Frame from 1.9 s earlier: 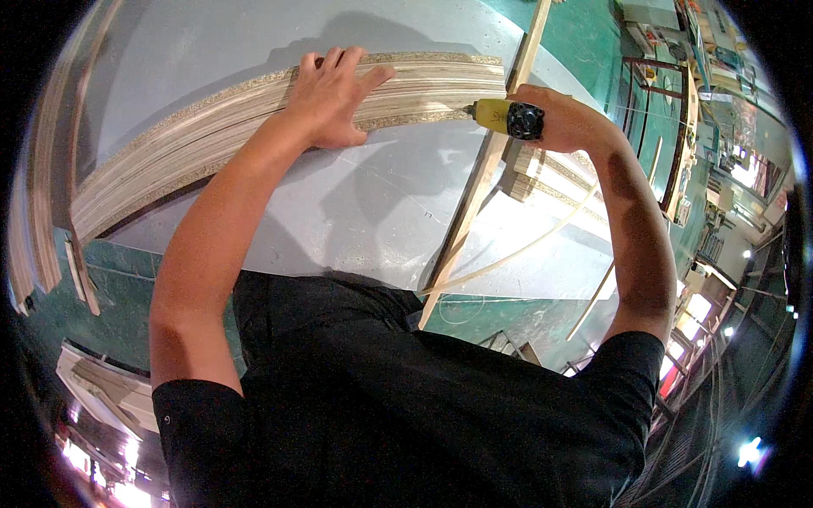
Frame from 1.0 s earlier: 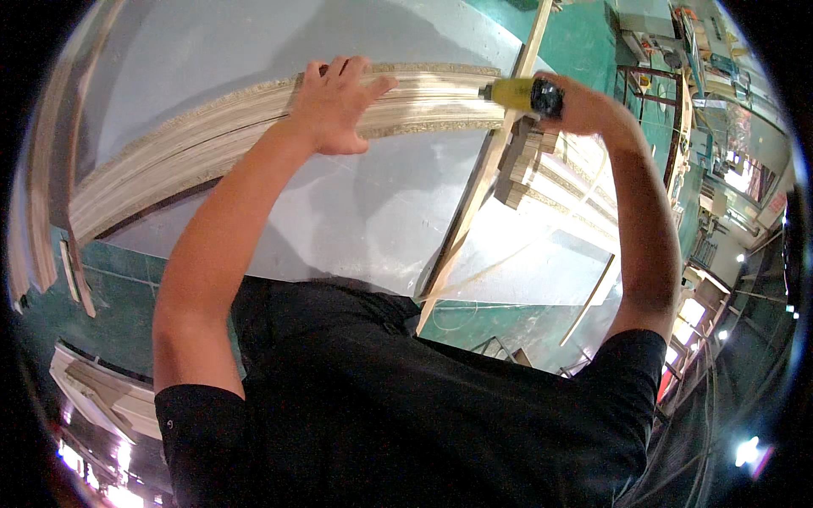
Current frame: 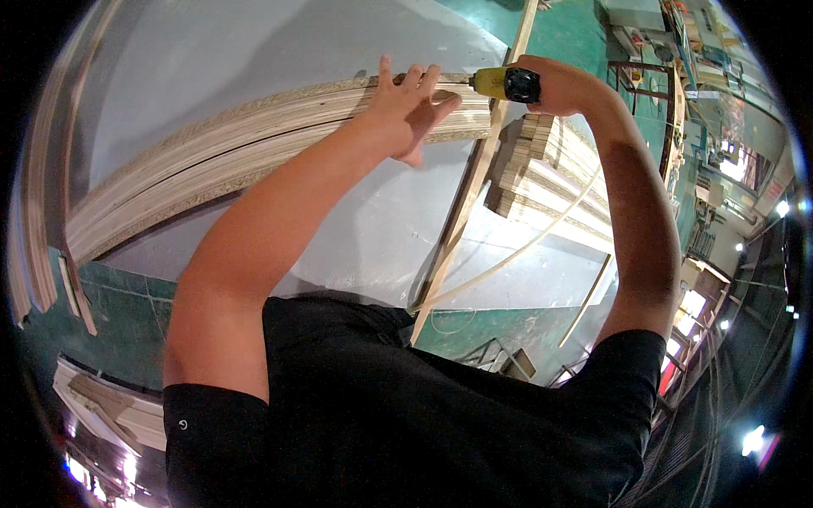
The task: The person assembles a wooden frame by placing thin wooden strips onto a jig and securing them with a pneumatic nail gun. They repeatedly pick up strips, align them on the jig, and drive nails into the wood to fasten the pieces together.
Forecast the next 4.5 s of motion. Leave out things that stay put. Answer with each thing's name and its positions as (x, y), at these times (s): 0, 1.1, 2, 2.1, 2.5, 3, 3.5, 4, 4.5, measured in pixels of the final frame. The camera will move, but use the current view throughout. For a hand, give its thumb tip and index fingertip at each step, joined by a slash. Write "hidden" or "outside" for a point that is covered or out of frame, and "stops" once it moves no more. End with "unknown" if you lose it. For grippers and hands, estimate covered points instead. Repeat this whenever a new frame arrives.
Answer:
yellow pneumatic nail gun: (506, 84) (501, 81) (504, 81) (518, 90) (494, 287) (432, 319) (410, 251) (387, 286) (387, 286)
bundle of long wooden strips: (280, 131) (279, 133) (279, 133) (270, 132) (265, 121) (285, 106) (262, 126) (208, 155) (211, 198)
left hand: (414, 153)/(456, 97) (411, 143)/(450, 103) (414, 145)/(452, 107) (412, 141)/(451, 102) (442, 130)/(468, 82) (456, 105)/(472, 68) (185, 207)/(183, 128) (147, 222)/(139, 158) (153, 264)/(151, 198)
right hand: (532, 105)/(508, 73) (526, 106)/(503, 71) (526, 112)/(512, 84) (530, 126)/(524, 95) (476, 306)/(477, 283) (426, 333)/(426, 307) (392, 269)/(412, 235) (294, 167)/(255, 107) (316, 205)/(266, 138)

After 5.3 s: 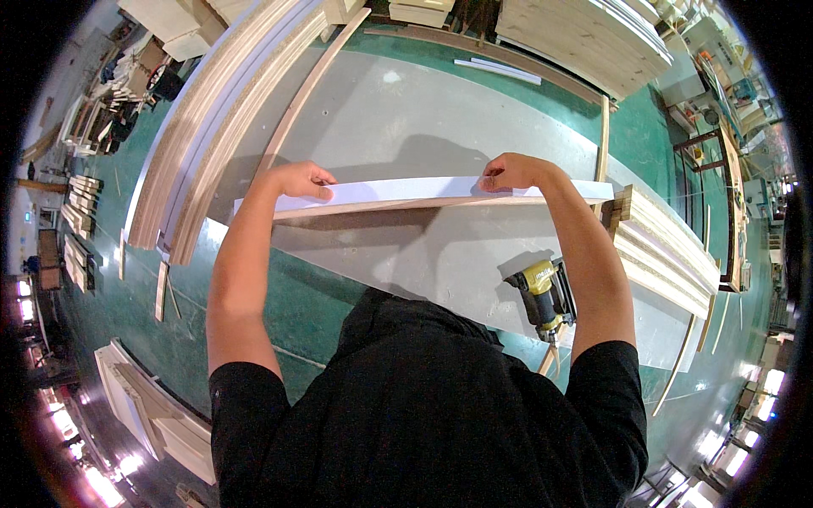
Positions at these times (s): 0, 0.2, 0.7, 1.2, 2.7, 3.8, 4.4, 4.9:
bundle of long wooden strips: (413, 194) (413, 192) (421, 199) (417, 180) (424, 206) (427, 199) stops
left hand: (329, 200)/(337, 189) (331, 198)/(338, 187) (362, 238)/(363, 199) (367, 208)/(365, 154) (266, 227)/(246, 216) (267, 223)/(260, 226) (258, 229)/(258, 228) (259, 225)/(258, 226)
right hand: (482, 187)/(485, 183) (483, 186)/(482, 174) (479, 217)/(477, 181) (473, 197)/(470, 141) (575, 185)/(594, 171) (584, 181)/(600, 184) (582, 183)/(596, 192) (585, 182)/(599, 180)

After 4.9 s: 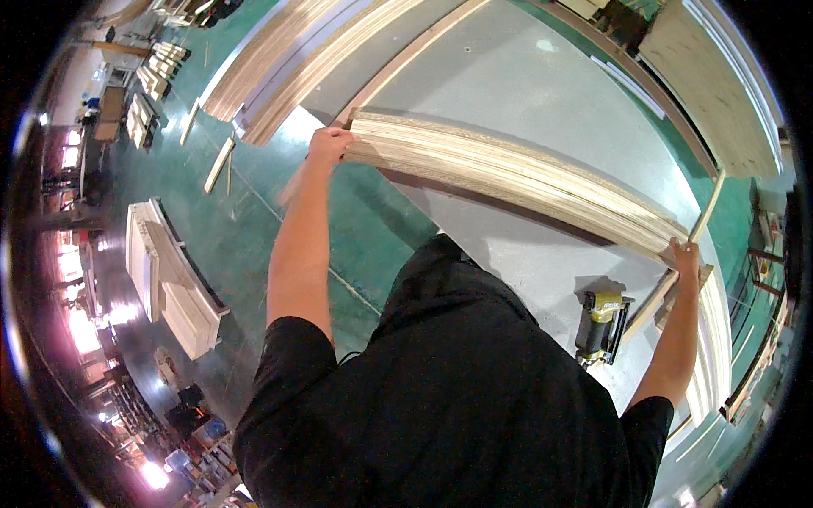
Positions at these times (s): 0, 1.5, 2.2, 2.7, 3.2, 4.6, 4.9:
yellow pneumatic nail gun: (601, 325) (601, 325) (601, 325) (601, 325) (601, 325) (432, 194) (415, 169)
bundle of long wooden strips: (527, 177) (555, 175) (530, 176) (530, 176) (530, 176) (520, 184) (527, 177)
left hand: (353, 135)/(350, 135) (368, 170)/(374, 118) (387, 105)/(376, 77) unknown
right hand: (671, 236)/(683, 241) (697, 430)/(685, 424) (652, 449)/(659, 446) unknown

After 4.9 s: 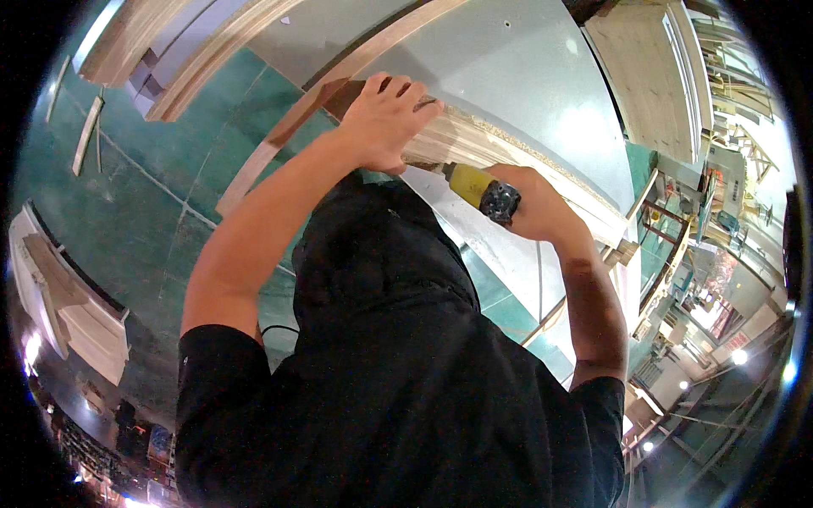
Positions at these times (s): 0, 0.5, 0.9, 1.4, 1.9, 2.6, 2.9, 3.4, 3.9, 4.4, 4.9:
yellow pneumatic nail gun: (483, 192) (472, 183) (472, 184) (494, 147) (490, 126) (488, 126) (517, 172) (567, 234) stops
bundle of long wooden strips: (495, 150) (494, 148) (494, 148) (489, 162) (485, 160) (486, 159) (477, 152) (475, 165) stops
left hand: (396, 160)/(438, 104) (399, 154)/(438, 104) (397, 159)/(440, 104) (399, 156)/(440, 104) (400, 155)/(434, 107) (401, 156)/(427, 107) (395, 161)/(428, 106) (505, 211)/(550, 176) (507, 200)/(541, 177) stops
right hand: (493, 211)/(481, 179) (479, 204)/(471, 174) (478, 202)/(474, 179) (504, 177)/(499, 150) (502, 159)/(494, 130) (499, 156)/(491, 132) (515, 204)/(519, 185) (572, 247)/(573, 229) (571, 239)/(568, 223) stops

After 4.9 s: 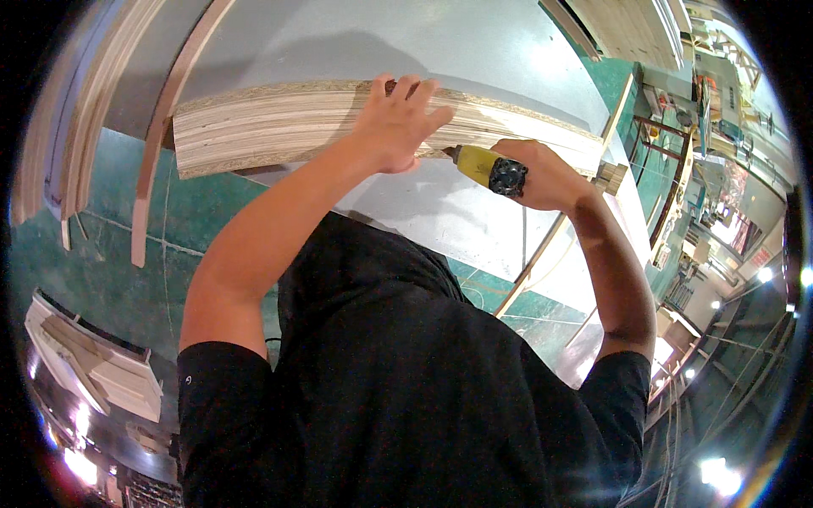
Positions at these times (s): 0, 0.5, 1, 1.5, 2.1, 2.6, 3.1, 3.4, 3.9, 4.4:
yellow pneumatic nail gun: (489, 170) (504, 117) (500, 105) (501, 103) (563, 162) (601, 196) (604, 184) (601, 182) (597, 182) (609, 165)
bundle of long wooden strips: (400, 122) (397, 119) (394, 118) (392, 115) (422, 123) (461, 121) (475, 124) (470, 123) (467, 123) (459, 123)
left hand: (413, 153)/(444, 113) (412, 151)/(439, 108) (414, 152)/(436, 109) (415, 151)/(439, 108) (412, 158)/(434, 104) (544, 171)/(577, 134) (539, 156)/(569, 134) (539, 160)/(568, 135) stops
right hand: (503, 181)/(495, 162) (517, 142)/(508, 115) (516, 131)/(503, 98) (518, 130)/(505, 101) (577, 187)/(571, 163) (604, 207)/(601, 186) (610, 194)/(604, 180) (606, 190)/(601, 178) (603, 187)/(599, 180) (611, 176)/(606, 160)

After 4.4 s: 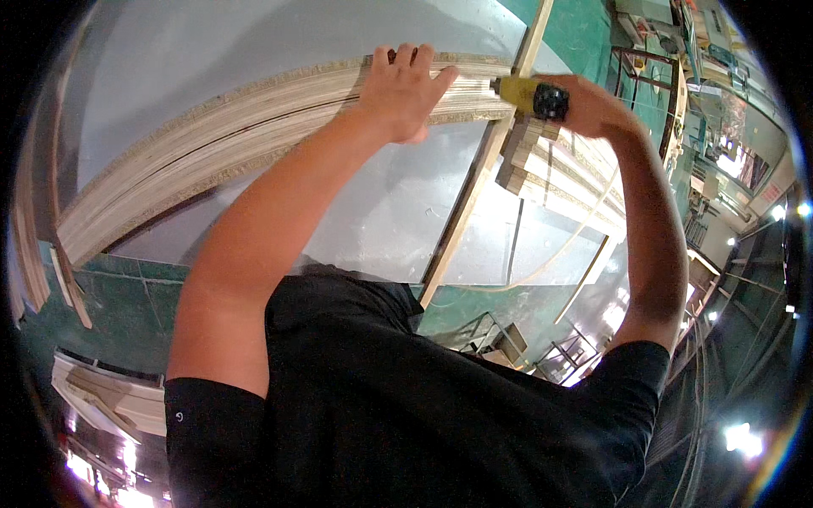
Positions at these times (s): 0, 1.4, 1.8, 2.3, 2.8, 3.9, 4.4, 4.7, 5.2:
yellow pneumatic nail gun: (531, 97) (460, 203) (335, 232) (343, 232) stops
bundle of long wooden strips: (277, 116) (262, 113) (314, 95) (266, 108) (313, 143) (591, 204) (570, 185) (580, 195) (581, 198)
left hand: (416, 123)/(451, 69) (397, 119)/(430, 63) (162, 209)/(166, 130) (134, 247)/(117, 186) (132, 328)/(103, 305) (551, 201)/(572, 183) (479, 144)/(479, 107) (488, 142)/(483, 118) (480, 145)/(473, 119)
right hand: (538, 113)/(525, 90) (467, 225)/(470, 192) (338, 256)/(332, 222) (334, 247)/(371, 215) (385, 200)/(365, 141) (555, 195)/(556, 197) (566, 197)/(565, 209) (570, 198)/(567, 210) (579, 204)/(578, 216)

